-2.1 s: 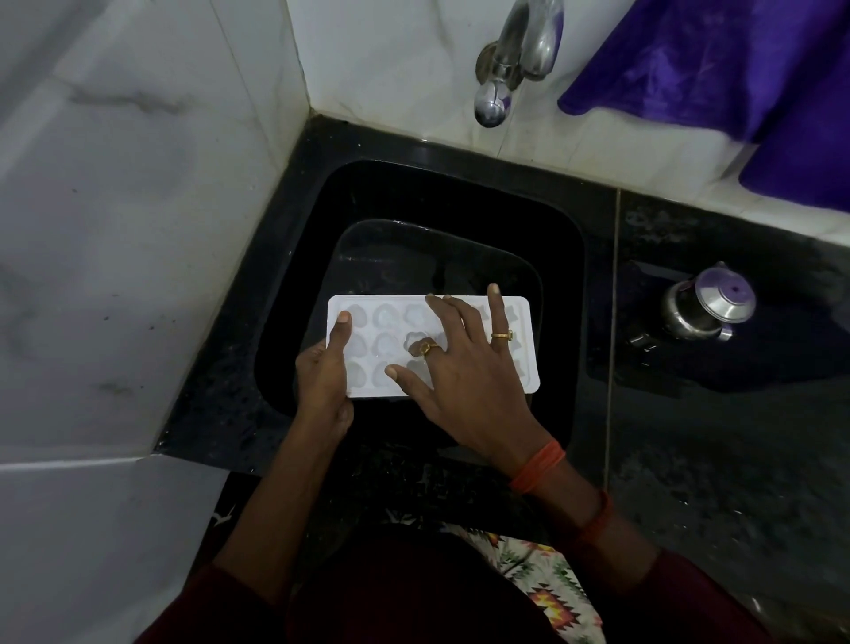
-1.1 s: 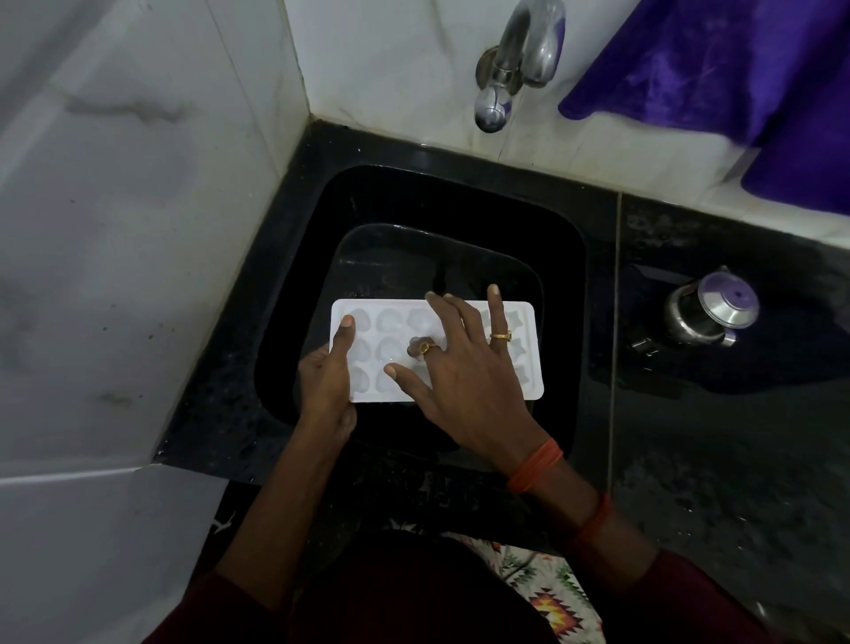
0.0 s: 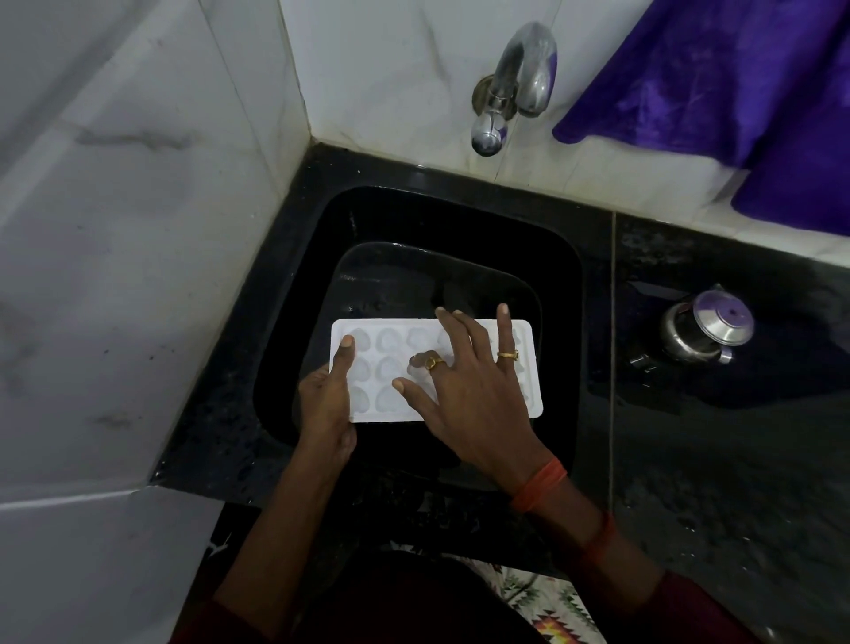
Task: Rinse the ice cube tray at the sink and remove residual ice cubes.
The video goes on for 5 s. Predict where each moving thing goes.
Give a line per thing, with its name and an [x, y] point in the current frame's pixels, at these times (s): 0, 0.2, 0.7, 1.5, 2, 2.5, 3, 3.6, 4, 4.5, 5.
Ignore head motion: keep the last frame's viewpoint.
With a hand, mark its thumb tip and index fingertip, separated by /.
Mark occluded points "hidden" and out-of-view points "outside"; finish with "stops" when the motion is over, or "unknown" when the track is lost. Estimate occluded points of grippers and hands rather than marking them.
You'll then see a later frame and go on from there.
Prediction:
right hand: [398, 372]/[424, 364] [401, 380]/[422, 365] [401, 392]/[422, 377] [397, 364]/[419, 348] [393, 358]/[419, 343] [393, 352]/[421, 344] [393, 348]/[422, 344] [394, 345]/[424, 344] [395, 348]/[421, 342] [396, 348]/[420, 339] [404, 353]/[430, 342]

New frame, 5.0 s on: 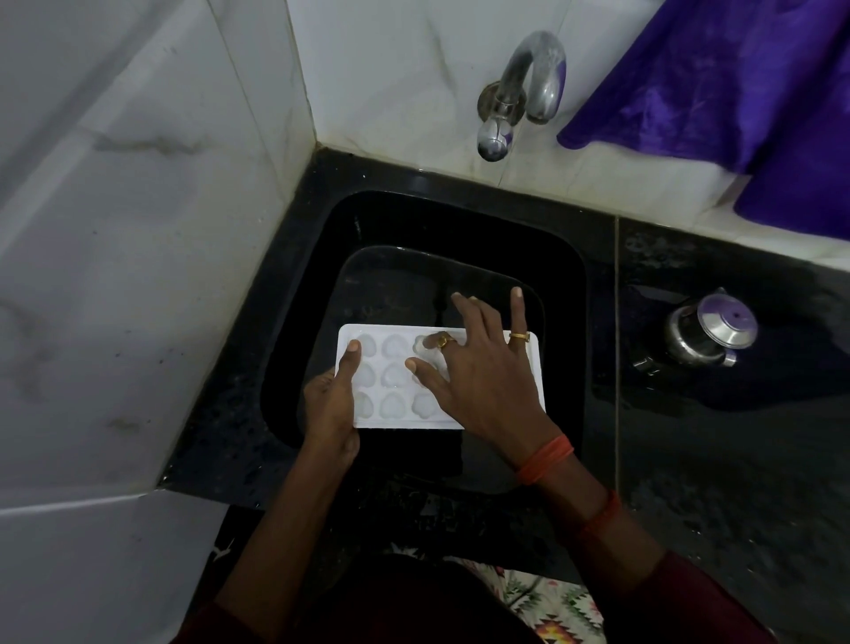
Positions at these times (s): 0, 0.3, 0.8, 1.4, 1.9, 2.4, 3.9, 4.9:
right hand: [413, 356]/[438, 346] [409, 363]/[436, 350] [384, 369]/[412, 355] [379, 370]/[409, 352] [375, 363]/[411, 349] [370, 372]/[407, 357] [379, 404]/[412, 383] [364, 414]/[399, 382]

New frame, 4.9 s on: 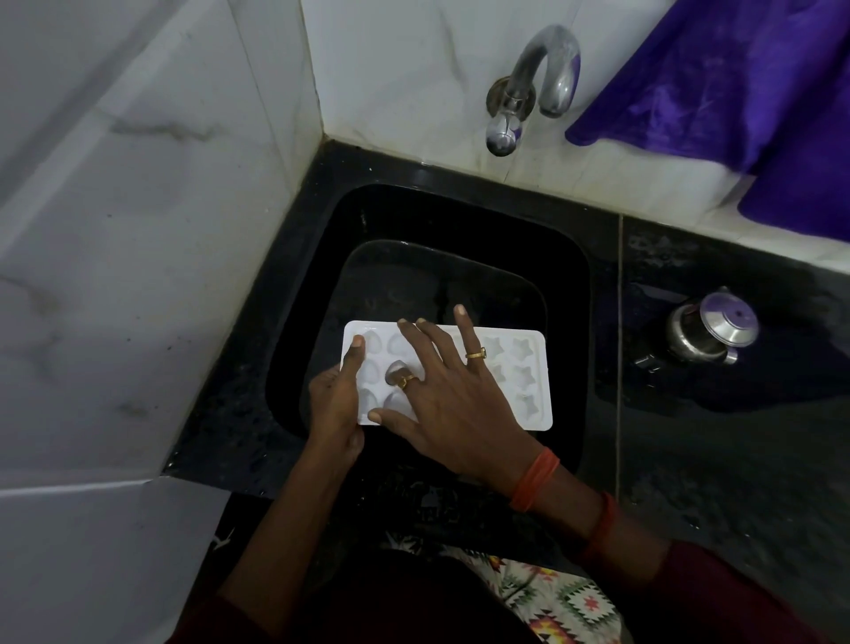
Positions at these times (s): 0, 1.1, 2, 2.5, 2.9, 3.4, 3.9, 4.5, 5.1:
white ice cube tray: [445, 376] [448, 375] [445, 369] [446, 364] [451, 362] [455, 361] stops
left hand: [365, 337]/[381, 362] [368, 337]/[384, 362] [366, 332]/[381, 354] [366, 328]/[381, 350] [367, 325]/[386, 349] [370, 327]/[390, 344] stops
right hand: [373, 402]/[406, 373] [380, 423]/[413, 407] [381, 411]/[414, 398] [374, 416]/[406, 390] [379, 413]/[410, 390] [386, 404]/[413, 382] [404, 412]/[401, 392] [406, 396]/[401, 388] [375, 386]/[395, 382]

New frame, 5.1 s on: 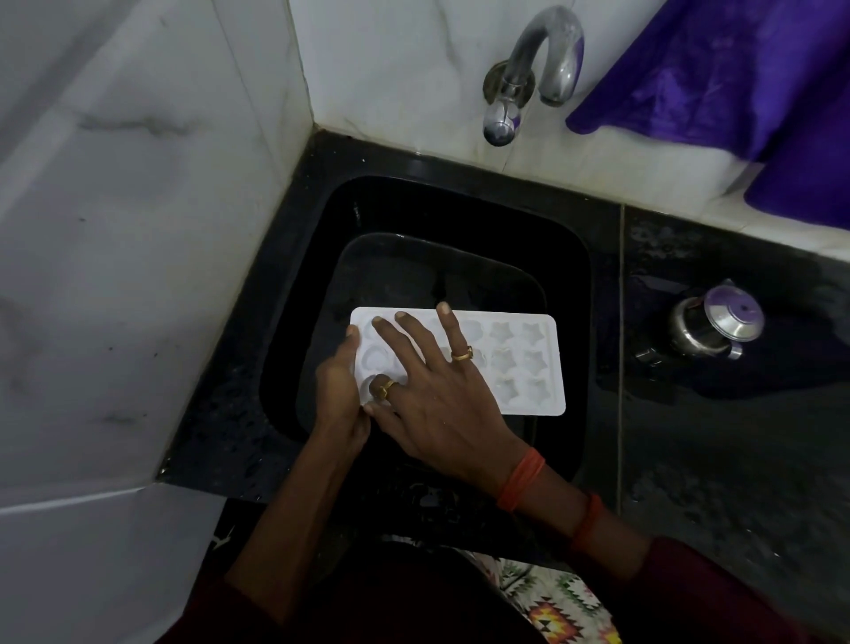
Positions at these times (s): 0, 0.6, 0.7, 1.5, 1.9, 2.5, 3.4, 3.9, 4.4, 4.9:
white ice cube tray: [457, 361] [452, 365] [452, 365] [453, 371] stops
right hand: [371, 391]/[392, 385] [362, 413]/[381, 396] [361, 415]/[380, 396] [367, 407]/[386, 395] [366, 391]/[384, 366] [356, 385]/[379, 376] [350, 378]/[381, 372] [346, 389]/[383, 377] [348, 384]/[381, 372] [358, 378]/[389, 363]

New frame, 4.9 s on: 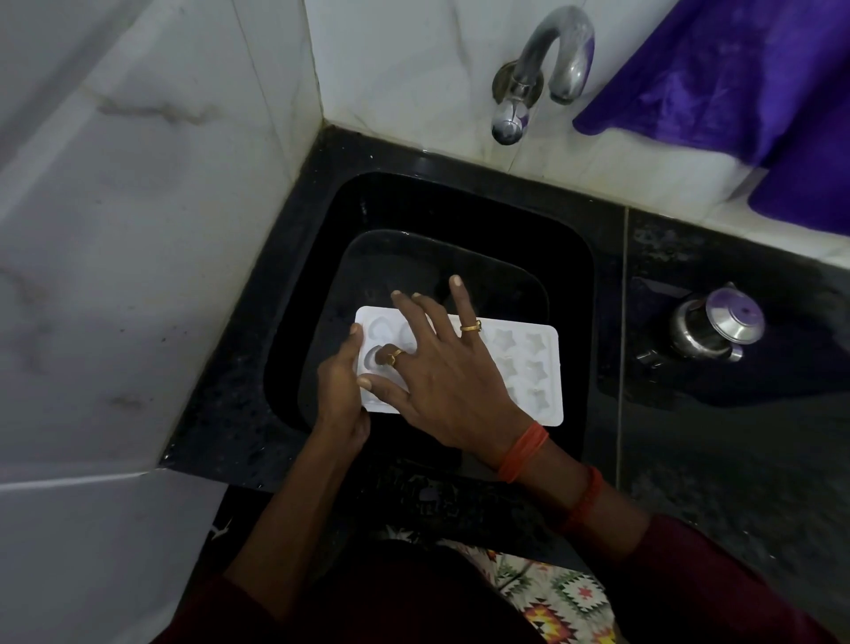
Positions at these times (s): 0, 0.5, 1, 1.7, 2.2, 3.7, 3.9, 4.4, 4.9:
left hand: [361, 326]/[391, 339] [358, 324]/[397, 341] [364, 320]/[396, 336] [367, 321]/[394, 332] [365, 320]/[394, 330] [355, 323]/[386, 336] [352, 323]/[382, 334] [348, 328]/[377, 337] [351, 341]/[378, 337]
right hand: [363, 368]/[393, 355] [364, 379]/[395, 354] [371, 364]/[394, 346] [369, 343]/[391, 326] [365, 336]/[392, 325] [357, 339]/[388, 326] [358, 345]/[390, 330] [355, 353]/[384, 331] [330, 401]/[349, 323]

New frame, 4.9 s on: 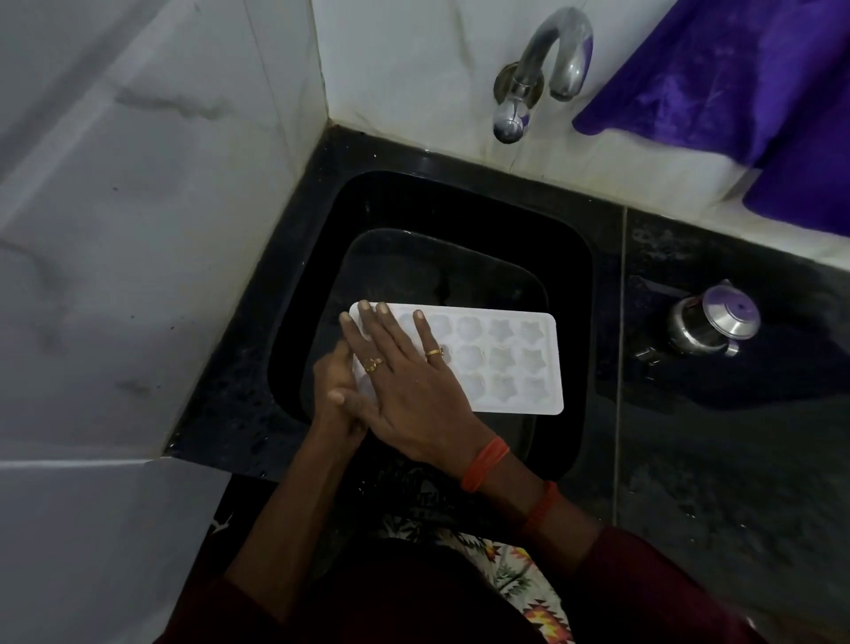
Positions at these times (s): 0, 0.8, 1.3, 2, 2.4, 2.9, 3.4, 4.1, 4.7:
white ice cube tray: [456, 359] [439, 351] [426, 345] [443, 341] [446, 325] [451, 314] [453, 322] [440, 239] [445, 225]
left hand: [354, 332]/[381, 327] [340, 317]/[368, 330] [330, 313]/[360, 326] [362, 316]/[382, 318] [371, 308]/[394, 322] [382, 297]/[404, 318] [375, 291]/[402, 303] [351, 208]/[378, 229] [354, 194]/[379, 215]
right hand: [335, 387]/[353, 313] [383, 372]/[405, 309] [429, 351]/[440, 298] [513, 326]/[499, 321] [517, 321]/[499, 336] [524, 307]/[505, 333] [526, 299]/[516, 287] [528, 112]/[513, 133] [514, 111]/[515, 125]

